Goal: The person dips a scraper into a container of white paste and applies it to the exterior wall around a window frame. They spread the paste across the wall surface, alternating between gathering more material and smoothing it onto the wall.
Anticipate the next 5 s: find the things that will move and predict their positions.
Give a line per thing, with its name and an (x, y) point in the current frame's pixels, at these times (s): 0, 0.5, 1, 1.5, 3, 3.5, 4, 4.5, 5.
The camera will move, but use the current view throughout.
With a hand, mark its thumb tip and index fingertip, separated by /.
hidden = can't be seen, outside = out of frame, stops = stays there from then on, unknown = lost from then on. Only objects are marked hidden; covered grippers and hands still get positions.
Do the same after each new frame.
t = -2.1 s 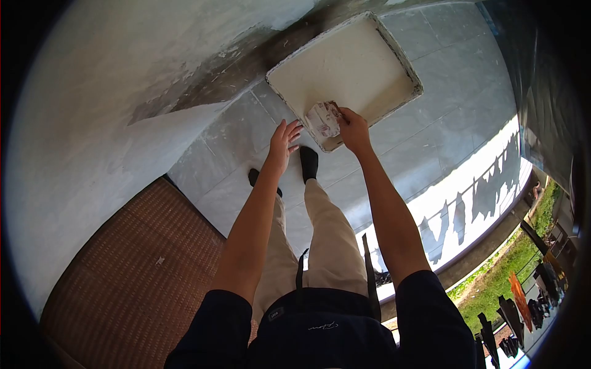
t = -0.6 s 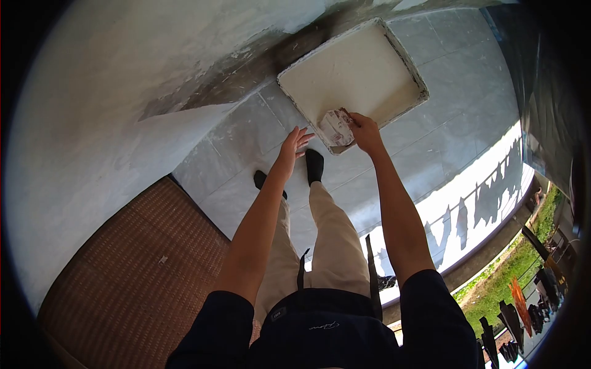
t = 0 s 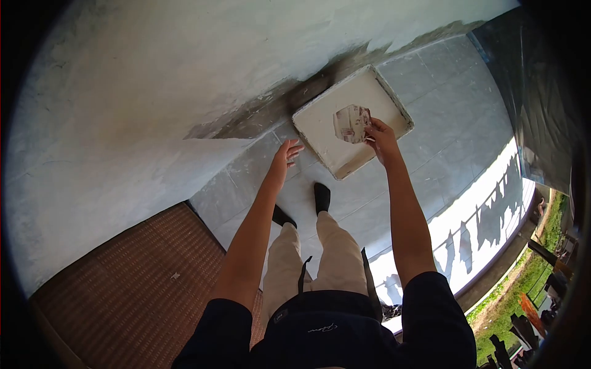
paste-covered red and white scraper: (352, 124) (323, 9) hidden hidden hidden hidden hidden hidden hidden
left hand: (286, 139)/(298, 140) (223, 67)/(232, 54) unknown
right hand: (365, 127)/(361, 119) (348, 31)/(349, 14) unknown

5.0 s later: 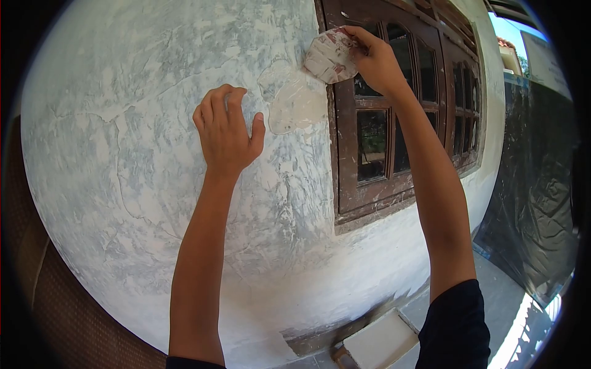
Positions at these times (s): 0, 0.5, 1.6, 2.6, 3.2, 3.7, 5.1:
paste-covered red and white scraper: (331, 55) (318, 98) (333, 97) (329, 78) (323, 92) (331, 66) (336, 59)
right hand: (349, 56)/(334, 38) (335, 75)/(316, 61) (353, 83)/(338, 64) (347, 67)/(335, 51) (341, 70)/(326, 55) (349, 61)/(338, 44) (354, 57)/(345, 41)

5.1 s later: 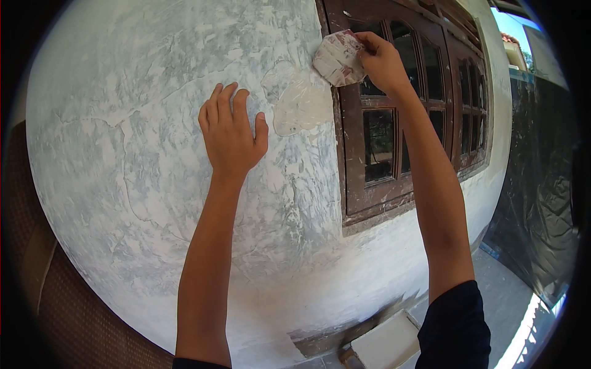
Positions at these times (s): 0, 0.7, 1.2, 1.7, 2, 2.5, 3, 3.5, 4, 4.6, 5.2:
paste-covered red and white scraper: (340, 59) (344, 63) (334, 92) (331, 89) (329, 89) (341, 81) (335, 49) (336, 78) (330, 72) (356, 89) (377, 199)
right hand: (358, 56)/(348, 41) (357, 66)/(348, 51) (352, 74)/(343, 62) (343, 70)/(328, 59) (341, 65)/(326, 54) (349, 63)/(336, 52) (347, 45)/(335, 31) (352, 60)/(339, 49) (350, 58)/(338, 42) (379, 85)/(371, 72) (394, 196)/(389, 185)

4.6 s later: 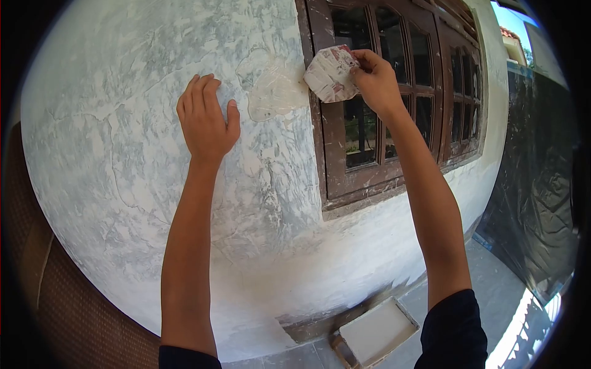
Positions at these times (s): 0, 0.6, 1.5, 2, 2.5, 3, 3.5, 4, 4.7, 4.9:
paste-covered red and white scraper: (332, 74) (356, 183) (374, 323) (363, 346) (363, 350) (364, 353) (371, 352) (377, 328) (357, 252) (345, 216)
left hand: (229, 102)/(220, 81) (323, 230)/(323, 214) (353, 335)/(354, 328) (350, 362)/(346, 356) (357, 363)/(352, 358) (356, 362)/(351, 357) (351, 360)/(347, 356) (349, 343)/(347, 335) (320, 277)/(323, 258) (292, 252)/(297, 231)
right hand: (355, 69)/(348, 56) (374, 181)/(369, 169) (383, 322)/(382, 317) (371, 344)/(368, 340) (371, 348)/(370, 343) (373, 351)/(372, 346) (379, 350)/(379, 346) (383, 330)/(384, 326) (368, 260)/(371, 251) (357, 229)/(360, 218)

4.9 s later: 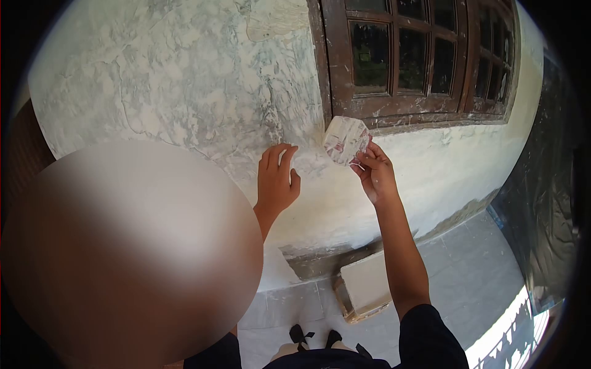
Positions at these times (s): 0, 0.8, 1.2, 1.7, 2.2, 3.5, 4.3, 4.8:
paste-covered red and white scraper: (347, 140) outside outside outside outside outside outside outside
left hand: (290, 172)/(295, 148) (220, 19)/outside (223, 1)/outside (221, 3)/outside outside outside stops
right hand: (359, 154)/(363, 144) (331, 5)/outside outside outside outside outside outside outside

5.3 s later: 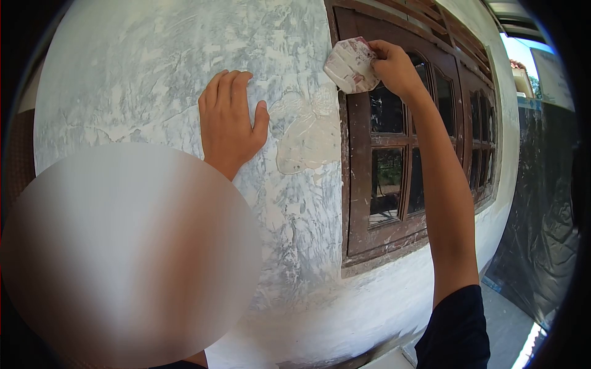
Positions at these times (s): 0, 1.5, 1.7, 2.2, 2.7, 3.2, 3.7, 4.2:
paste-covered red and white scraper: (352, 65) (333, 48) (339, 103) (337, 81) (346, 71) (337, 86) (345, 58) (339, 85)
right hand: (372, 65)/(359, 50) (354, 45)/(339, 32) (351, 80)/(331, 69) (357, 68)/(340, 52) (367, 71)/(357, 56) (360, 75)/(349, 61) (369, 54)/(359, 40) (363, 73)/(352, 58)

